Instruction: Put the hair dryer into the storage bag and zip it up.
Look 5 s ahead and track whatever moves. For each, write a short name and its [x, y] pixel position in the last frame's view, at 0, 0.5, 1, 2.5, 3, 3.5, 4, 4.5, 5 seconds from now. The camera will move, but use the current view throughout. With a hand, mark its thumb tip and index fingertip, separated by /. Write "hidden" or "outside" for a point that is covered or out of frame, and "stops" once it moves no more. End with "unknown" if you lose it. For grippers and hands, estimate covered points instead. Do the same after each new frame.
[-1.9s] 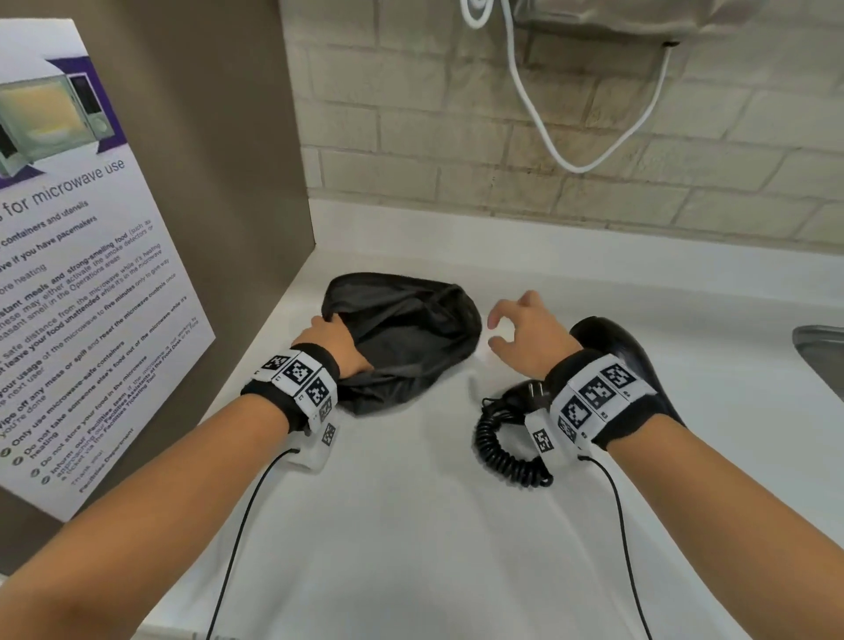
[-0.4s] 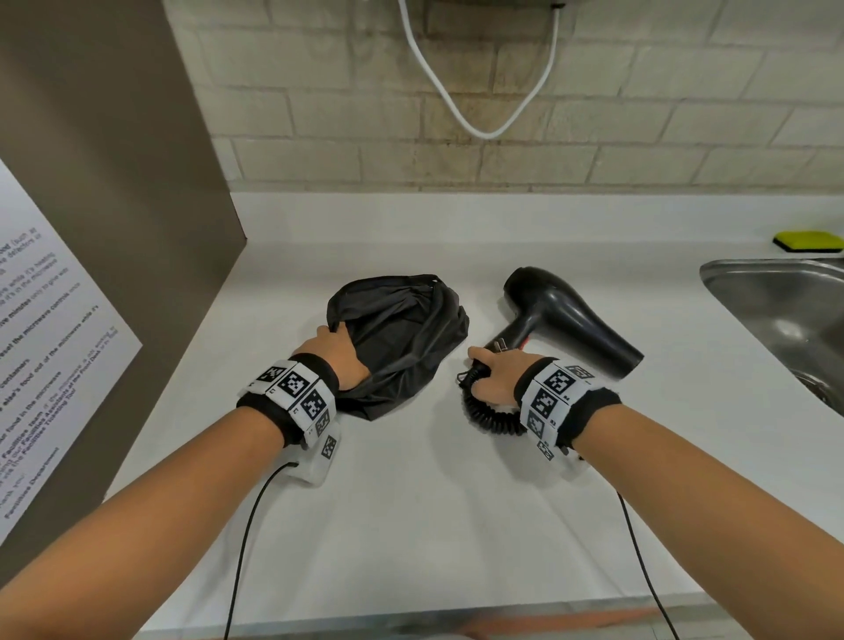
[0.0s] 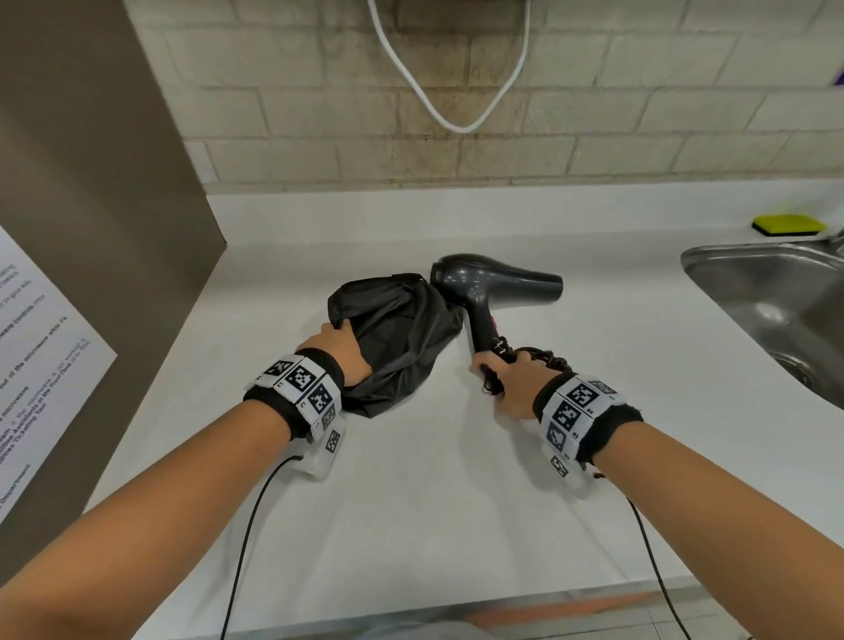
black hair dryer: [477, 285] [483, 277] [481, 273] [420, 212] [407, 274] [411, 287] [426, 262] [441, 254] [450, 254]
black zippered storage bag: [396, 335] [406, 335] [410, 333] [433, 372] [414, 363] [431, 369] [426, 356] [428, 328] [444, 309]
left hand: [369, 366]/[345, 319] [384, 366]/[357, 323] [389, 367]/[365, 312] [384, 350]/[415, 321] [343, 327]/[357, 285] [354, 333]/[370, 308] [345, 319]/[361, 275] [366, 266]/[395, 220] [399, 230]/[446, 194]
right hand: [502, 406]/[480, 365] [492, 355]/[509, 320] [489, 341]/[506, 331] [466, 324]/[430, 281] [492, 349]/[435, 328] [483, 355]/[453, 341] [488, 318]/[482, 312] [493, 317]/[484, 307] [494, 315]/[478, 302]

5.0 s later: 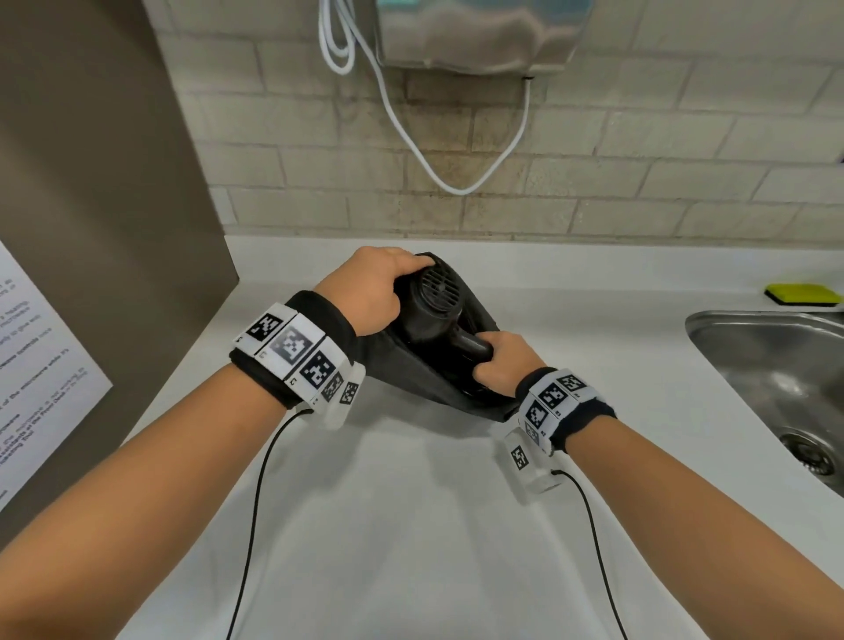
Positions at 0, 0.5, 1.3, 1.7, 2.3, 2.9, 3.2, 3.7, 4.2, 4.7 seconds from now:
black hair dryer: [435, 310] [440, 319] [457, 329] [422, 280] [409, 280] [403, 286] [419, 292] hidden hidden hidden
black zippered storage bag: [422, 366] [436, 380] [449, 367] [463, 343] [456, 333] [445, 348] [446, 359] [432, 349] [414, 349] [414, 372]
left hand: [382, 287]/[432, 255] [428, 349]/[453, 275] [426, 335]/[433, 283] [427, 319]/[428, 276] [429, 301]/[415, 275] [426, 304]/[414, 276] [444, 308]/[426, 281] [393, 291]/[402, 273] [381, 283]/[379, 259] [405, 297]/[418, 271]
right hand: [477, 372]/[461, 358] [474, 372]/[454, 360] [516, 381]/[536, 371] [544, 303]/[564, 298] [581, 301]/[591, 290] [532, 317]/[510, 316] [518, 327]/[485, 304] [483, 292]/[467, 285] [424, 298]/[426, 285] [394, 294]/[415, 312]

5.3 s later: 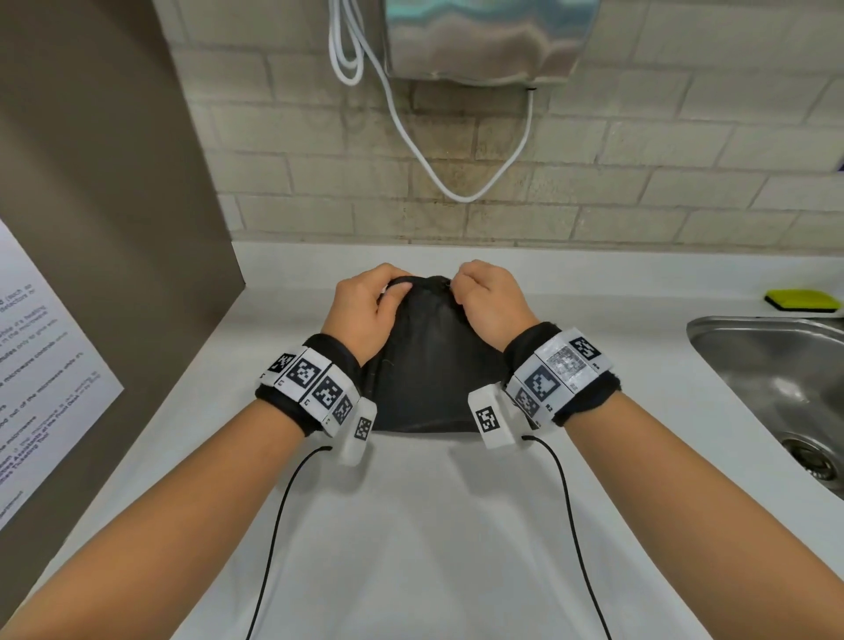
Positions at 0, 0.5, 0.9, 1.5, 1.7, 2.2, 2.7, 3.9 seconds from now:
black zippered storage bag: [430, 359] [456, 363] [456, 360] [450, 336] [437, 341] [346, 335] [303, 339] [309, 309]
left hand: [400, 279]/[409, 281] [370, 281]/[378, 283] [369, 297]/[396, 303] [331, 282]/[356, 268] [319, 279]/[342, 262] [227, 258]/[253, 256] [220, 272]/[221, 272] [278, 329]/[266, 273]
right hand: [459, 279]/[458, 300] [589, 343]/[591, 355] [588, 330]/[586, 346] [593, 242]/[587, 255] [564, 241]/[567, 255] [461, 276]/[444, 269] [401, 269]/[378, 274] [345, 339]/[336, 296]

